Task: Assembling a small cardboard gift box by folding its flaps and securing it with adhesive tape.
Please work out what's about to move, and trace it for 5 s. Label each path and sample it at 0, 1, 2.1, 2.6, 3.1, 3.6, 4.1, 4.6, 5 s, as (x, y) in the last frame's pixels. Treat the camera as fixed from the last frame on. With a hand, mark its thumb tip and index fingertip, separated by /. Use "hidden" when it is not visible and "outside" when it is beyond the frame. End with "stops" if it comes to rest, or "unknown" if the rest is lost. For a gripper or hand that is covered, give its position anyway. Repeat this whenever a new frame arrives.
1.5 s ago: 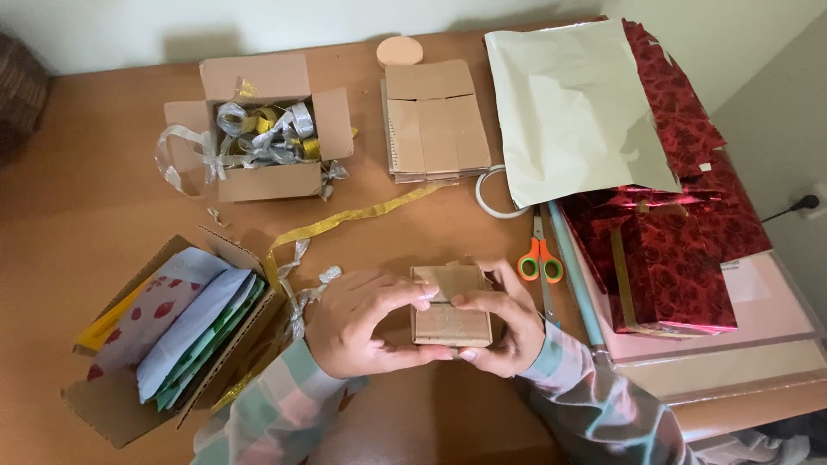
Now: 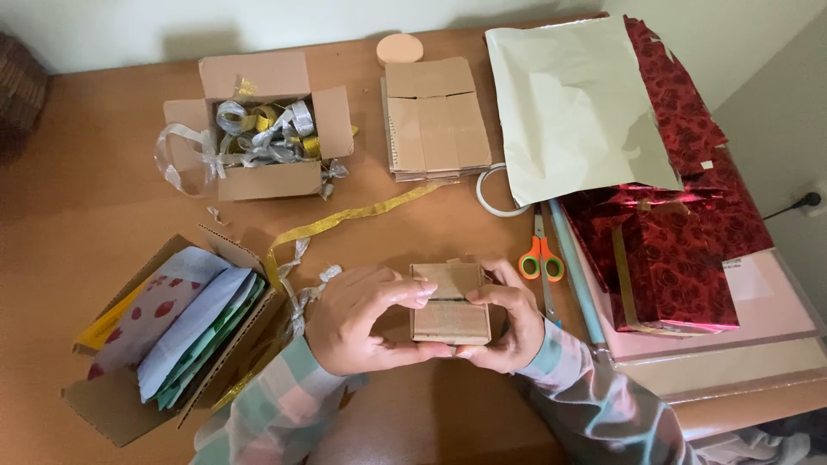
left hand: (448, 345)/(430, 289) (440, 342)/(431, 293) (443, 339)/(438, 293) (454, 343)/(450, 304) stops

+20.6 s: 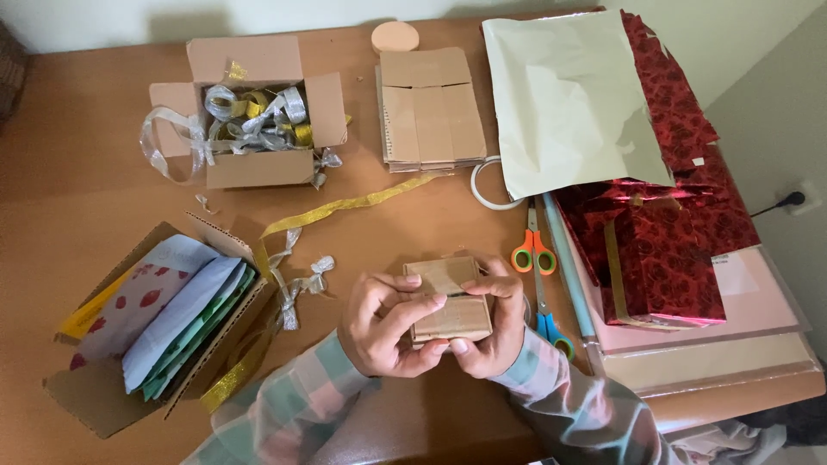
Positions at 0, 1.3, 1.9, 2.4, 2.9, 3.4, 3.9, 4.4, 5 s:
small brown cardboard gift box: (447, 300) (445, 299) (445, 300) (445, 300) (448, 304) (438, 315) (439, 312) stops
left hand: (443, 341)/(437, 297) (437, 349)/(437, 301) (434, 348)/(437, 303) (433, 347)/(436, 302) (425, 350)/(442, 306) (446, 380)/(446, 255) (463, 365)/(440, 279) (460, 363)/(432, 271) (467, 357)/(434, 266)
right hand: (454, 342)/(472, 287) (451, 342)/(471, 292) (446, 346)/(469, 290) (441, 345)/(467, 290) (457, 343)/(464, 291) (467, 346)/(456, 294) (476, 396)/(453, 316) (476, 394)/(443, 321) (478, 397)/(438, 320)

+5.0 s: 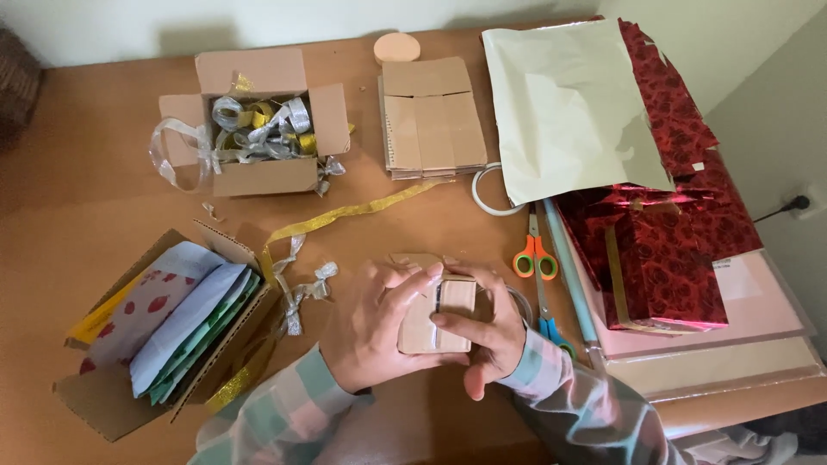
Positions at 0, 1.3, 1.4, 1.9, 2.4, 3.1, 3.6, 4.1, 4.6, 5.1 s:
small brown cardboard gift box: (434, 310) (445, 298) (447, 297) (445, 296) (413, 295) (400, 280) (401, 279) (401, 271) (402, 266) (402, 264)
left hand: (466, 359)/(432, 269) (443, 321)/(408, 232) (446, 325)/(412, 235) (450, 321)/(437, 240) (423, 344)/(412, 291) (413, 340)/(404, 295) (417, 339)/(406, 296) (415, 332)/(405, 293) stops
right hand: (477, 397)/(438, 321) (459, 331)/(463, 278) (460, 333)/(468, 276) (453, 327)/(468, 264) (424, 360)/(432, 310) (415, 347)/(417, 318) (412, 345)/(412, 323) (409, 336)/(413, 322) (411, 330)/(407, 316) (412, 327)/(406, 312)

